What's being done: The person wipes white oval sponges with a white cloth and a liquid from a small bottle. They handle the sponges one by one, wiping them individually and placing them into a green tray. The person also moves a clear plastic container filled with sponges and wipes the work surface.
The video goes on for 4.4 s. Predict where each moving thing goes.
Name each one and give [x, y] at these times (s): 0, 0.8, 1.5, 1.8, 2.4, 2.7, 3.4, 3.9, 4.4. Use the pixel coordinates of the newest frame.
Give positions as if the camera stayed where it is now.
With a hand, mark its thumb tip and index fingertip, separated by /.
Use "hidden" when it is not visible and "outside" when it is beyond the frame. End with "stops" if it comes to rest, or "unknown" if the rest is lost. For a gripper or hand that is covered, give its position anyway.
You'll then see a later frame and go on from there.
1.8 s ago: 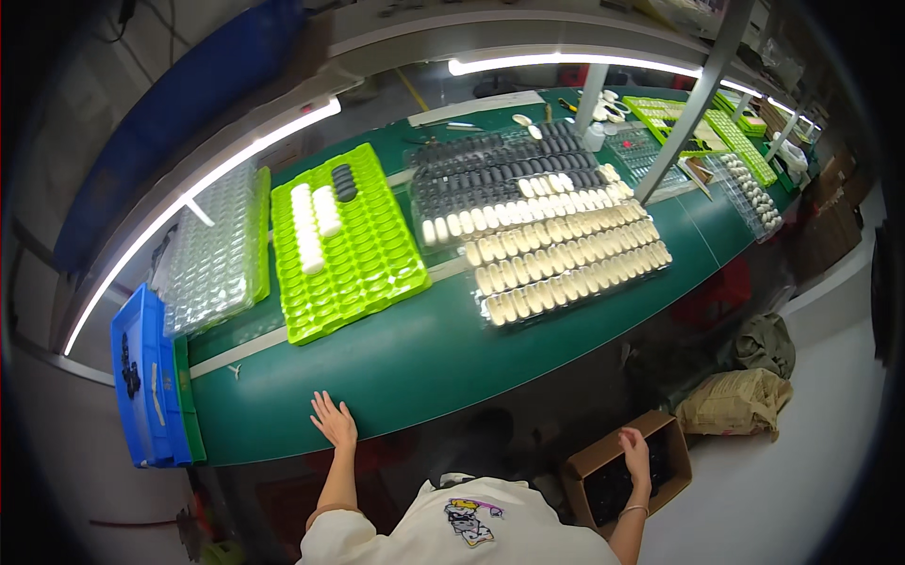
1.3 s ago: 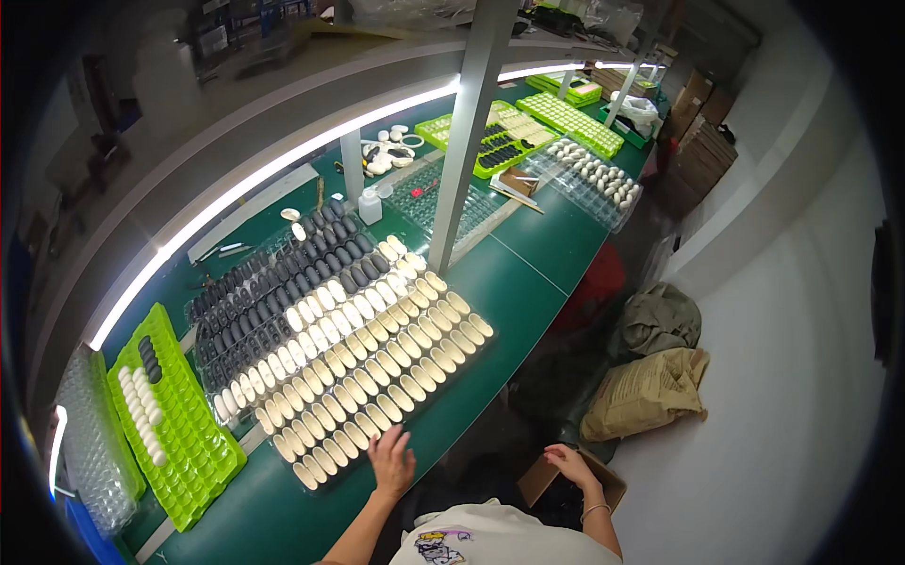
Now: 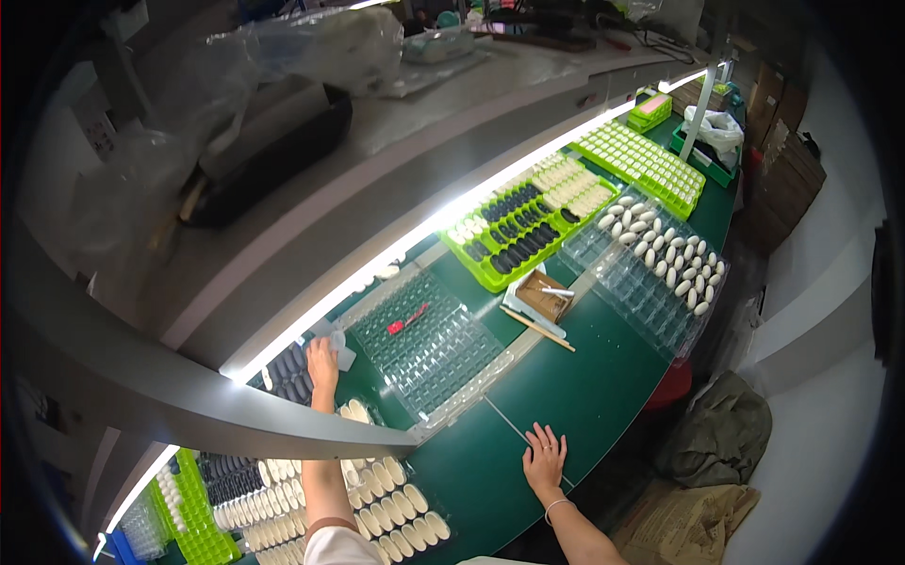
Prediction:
small translucent flip-top bottle: [339, 353] [402, 525] [520, 422] stops
white cloth: hidden hidden [478, 11] [555, 5] [598, 317] [566, 398] [484, 449] [509, 500] [514, 518]
left hand: [333, 353]/[329, 340] [395, 528]/[387, 516] [521, 427]/[522, 418] [526, 422]/[524, 413] [589, 391]/[548, 355] [539, 399]/[538, 389] [497, 467]/[450, 458] [496, 511]/[486, 502] [495, 525]/[494, 528]
right hand: [530, 450]/[531, 436] [582, 355]/[584, 343] outside/[494, 4] outside [615, 300]/[589, 296] [576, 384]/[570, 362] [473, 444]/[495, 422] [500, 491]/[528, 486] [532, 485]/[544, 500]

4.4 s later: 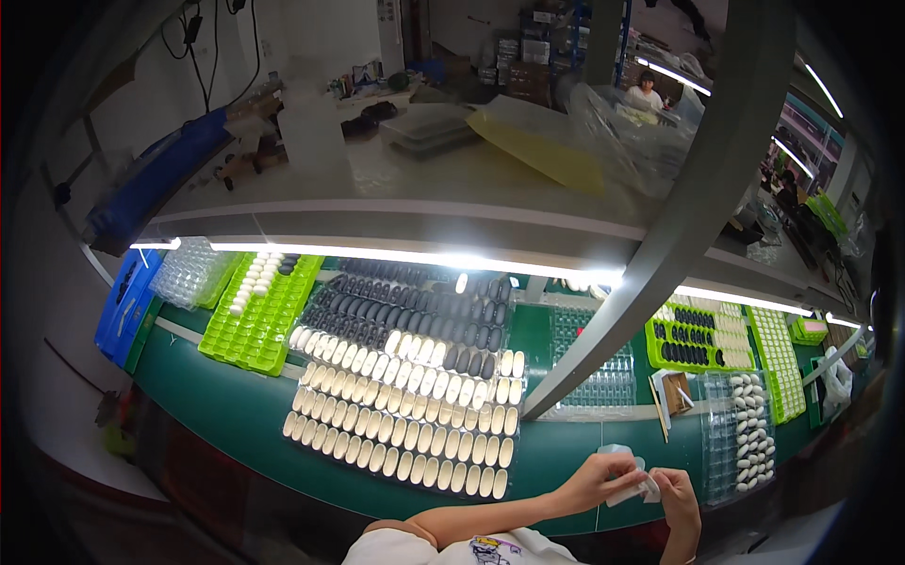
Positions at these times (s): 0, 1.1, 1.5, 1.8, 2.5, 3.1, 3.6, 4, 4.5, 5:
white cloth: [635, 486] [593, 513] [651, 429] [639, 386] [666, 364] [691, 467] [681, 502] stops
left hand: [642, 474]/[627, 482] [603, 497]/[601, 500] [664, 405]/[650, 419] [650, 370]/[645, 369] [668, 340]/[666, 343] [697, 447]/[695, 449] [684, 484]/[683, 483] stops
right hand: [655, 472]/[646, 491] [670, 519]/[665, 518] [700, 520]/[700, 520] [709, 515]/[705, 521] [705, 511]/[704, 514] [702, 506]/[700, 509] [680, 539]/[677, 540] [659, 548]/[665, 542] unknown

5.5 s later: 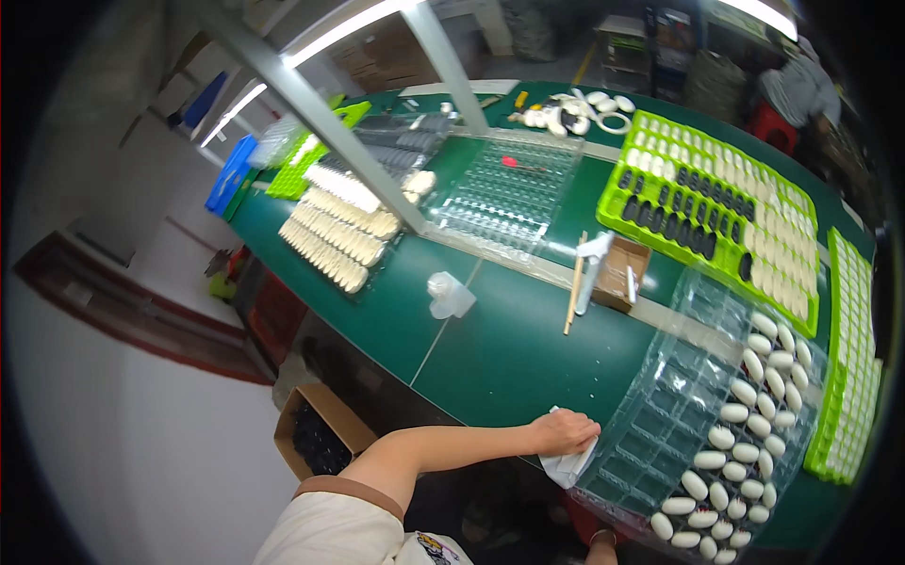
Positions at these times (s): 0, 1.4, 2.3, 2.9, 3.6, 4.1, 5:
white cloth: [567, 462] [581, 469] [492, 432] [362, 329] [337, 291] [337, 298] [480, 430]
left hand: [591, 438]/[591, 433] [607, 449]/[605, 442] [500, 425]/[500, 419] [347, 318]/[346, 317] [328, 263]/[317, 269] [328, 264]/[321, 264] [505, 410]/[512, 403]

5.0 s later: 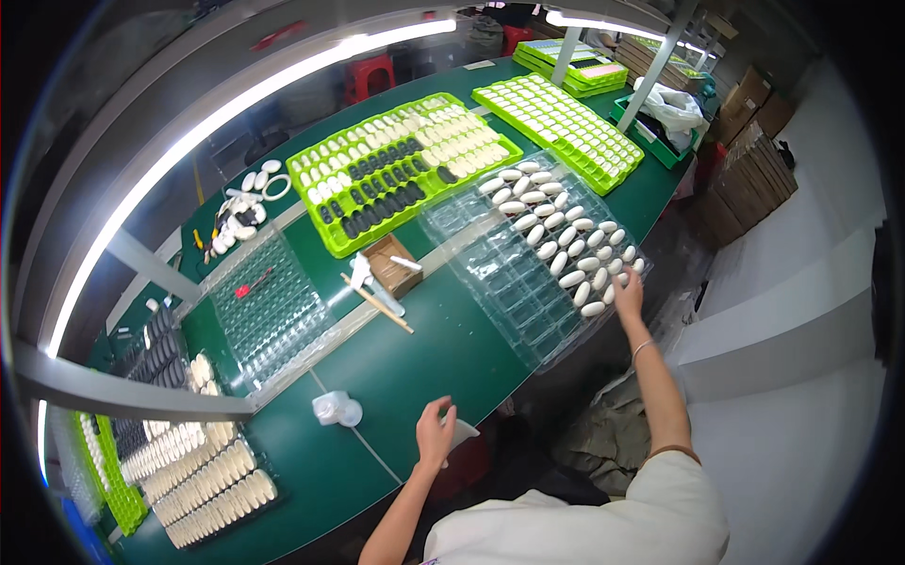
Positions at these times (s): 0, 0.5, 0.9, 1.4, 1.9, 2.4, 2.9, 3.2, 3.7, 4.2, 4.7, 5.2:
small translucent flip-top bottle: [334, 408] [334, 408] [333, 411] [425, 356] [487, 288] [498, 326] [475, 375] [399, 463] outside outside outside hidden
white cloth: [460, 434] [498, 363] [385, 433] [447, 398] [485, 359] [470, 389] hidden hidden hidden hidden outside hidden
clear plastic tray of white sponges: [537, 254] [526, 261] [522, 260] [532, 273] [538, 262] [543, 295] [541, 333] [489, 367] [344, 502] outside outside outside
left hand: [449, 407]/[444, 400] [479, 314]/[462, 318] [353, 414]/[312, 436] [443, 371]/[405, 355] [507, 304]/[482, 292] [519, 334]/[486, 333] [506, 381]/[465, 370] [446, 467]/[399, 449] outside outside outside unknown
right hand: [611, 278]/[622, 268] [602, 220]/[603, 222] [612, 227]/[613, 228] [624, 245]/[613, 239] [616, 243]/[601, 233] [619, 270]/[605, 259] [653, 289]/[637, 271] [640, 310]/[623, 283] [456, 399]/[418, 379] [342, 477]/[310, 468] [241, 527]/[223, 522] [183, 541]/[174, 537]

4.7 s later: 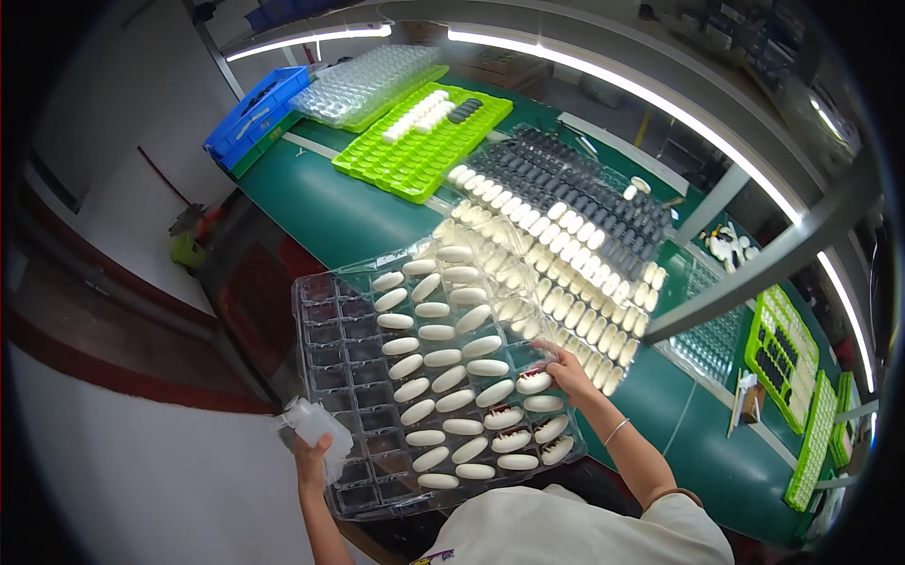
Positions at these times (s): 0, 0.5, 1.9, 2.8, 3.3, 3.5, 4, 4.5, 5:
small translucent flip-top bottle: [320, 429] [257, 306] [251, 169] [322, 176] stops
white cloth: [335, 463] [268, 343] hidden [304, 193] [300, 207] stops
clear plastic tray of white sponges: [431, 370] [354, 268] [294, 172] stops
green tray with white and black sponges: [424, 138] [424, 138] [424, 138] [424, 138] [424, 138] [400, 128] [397, 143] stops
left hand: [328, 436]/[318, 415] [261, 313]/[264, 311] [257, 173]/[256, 173] [333, 195]/[328, 183] [318, 214]/[309, 199] [304, 225]/[299, 215] [305, 242]/[306, 236] [299, 220]/[300, 217] [307, 227]/[309, 224]
right hand: [549, 372]/[533, 344] [453, 275]/[442, 256] [320, 195]/[333, 190] [377, 230]/[381, 220] [367, 205]/[368, 191] [370, 194]/[374, 178] [376, 193]/[376, 182] [370, 196]/[371, 185] [359, 198]/[360, 189]

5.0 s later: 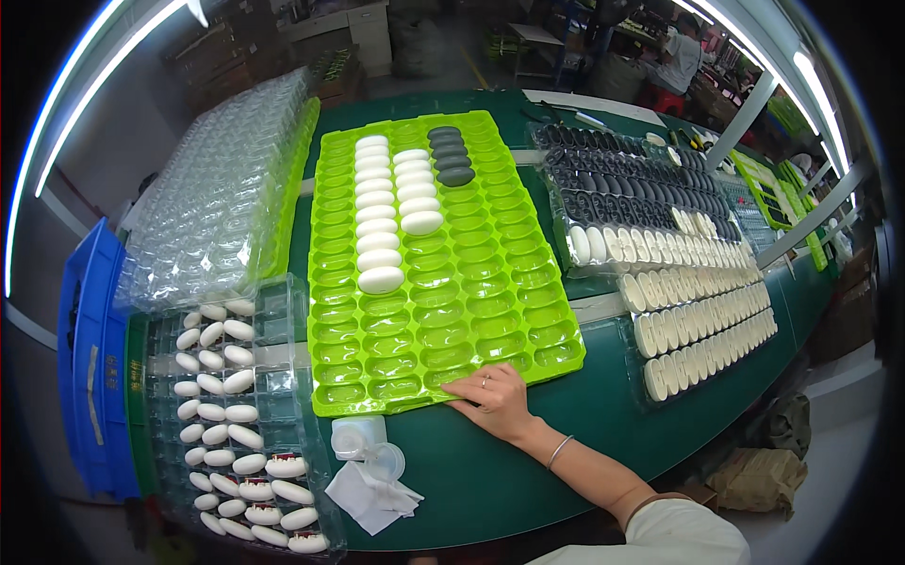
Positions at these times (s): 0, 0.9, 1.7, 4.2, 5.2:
black oval sponge: [455, 177] [459, 175] [480, 333] [453, 117] [451, 117]
left hand: [321, 471]/[315, 462] [408, 516]/[398, 508] [508, 410]/[436, 374] [595, 413]/[597, 404] [599, 404]/[597, 403]
right hand: [454, 401]/[449, 387] [469, 188]/[466, 165] [494, 352]/[496, 321] [456, 123]/[455, 107] [460, 123]/[458, 109]

